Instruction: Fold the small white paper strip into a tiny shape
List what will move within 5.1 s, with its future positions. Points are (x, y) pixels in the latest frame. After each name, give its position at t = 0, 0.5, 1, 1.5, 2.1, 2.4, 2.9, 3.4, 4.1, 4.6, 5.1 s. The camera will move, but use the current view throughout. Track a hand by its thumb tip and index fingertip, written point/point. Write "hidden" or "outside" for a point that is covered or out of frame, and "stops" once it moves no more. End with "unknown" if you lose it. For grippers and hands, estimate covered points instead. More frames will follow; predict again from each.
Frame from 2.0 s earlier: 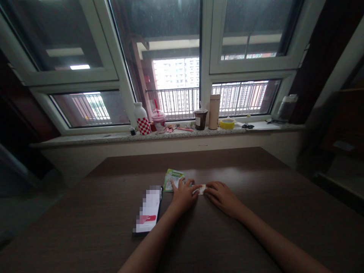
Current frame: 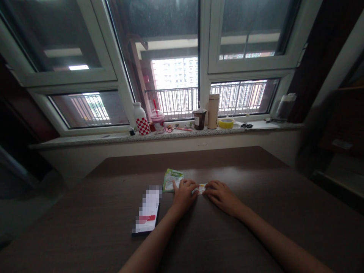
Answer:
right hand: (209, 196)/(202, 195) (208, 196)/(201, 194) (209, 194)/(202, 192) (210, 192)/(204, 190) (210, 194)/(203, 191) (211, 194)/(204, 190) (213, 191)/(208, 187) (216, 186)/(213, 182) (214, 187)/(210, 184) (213, 186)/(210, 181) (209, 184)/(210, 185)

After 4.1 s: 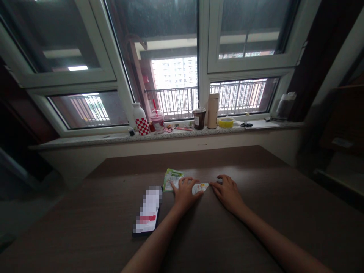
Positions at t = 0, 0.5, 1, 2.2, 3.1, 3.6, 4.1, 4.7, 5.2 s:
right hand: (215, 187)/(210, 183) (214, 185)/(210, 181) (209, 184)/(210, 185) (206, 189)/(210, 185) (211, 184)/(209, 184) (208, 190)/(206, 190) (211, 183)/(208, 182) (211, 184)/(209, 183) (208, 185)/(209, 185)

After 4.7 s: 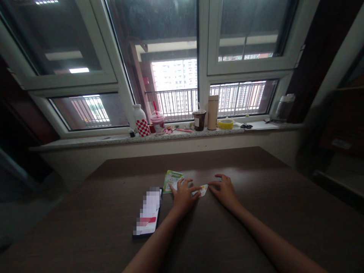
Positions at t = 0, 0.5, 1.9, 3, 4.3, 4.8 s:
right hand: (211, 186)/(209, 184) (208, 187)/(209, 187) (210, 188)/(208, 188) (212, 184)/(208, 182) (206, 193)/(209, 186) (207, 191)/(208, 185)

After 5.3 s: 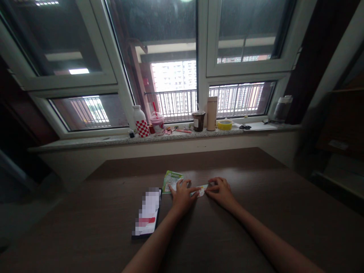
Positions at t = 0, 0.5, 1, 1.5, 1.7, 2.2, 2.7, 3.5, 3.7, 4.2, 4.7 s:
left hand: (198, 193)/(200, 189) (199, 193)/(200, 189) (199, 195)/(200, 189) (201, 196)/(201, 188) (200, 193)/(201, 188) (197, 188)/(200, 186) (193, 191)/(196, 180) (199, 194)/(201, 191) (199, 195)/(202, 192) (200, 195)/(203, 189) (199, 195)/(201, 188)
right hand: (208, 191)/(207, 191) (211, 186)/(209, 185) (211, 185)/(209, 183) (210, 187)/(208, 184) (210, 188)/(208, 184) (210, 187)/(208, 187) (210, 188)/(209, 188) (207, 190)/(203, 188) (207, 190)/(203, 187) (207, 191)/(203, 188) (206, 191)/(204, 191)

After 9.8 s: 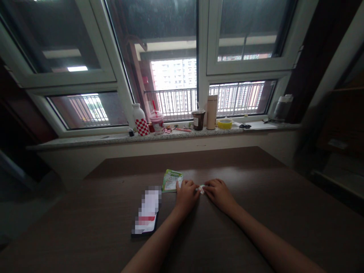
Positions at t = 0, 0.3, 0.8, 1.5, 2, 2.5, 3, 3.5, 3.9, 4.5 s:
right hand: (206, 190)/(202, 189) (206, 191)/(202, 190) (206, 190)/(202, 190) (206, 190)/(202, 190) (206, 190)/(203, 190) (207, 193)/(204, 193) stops

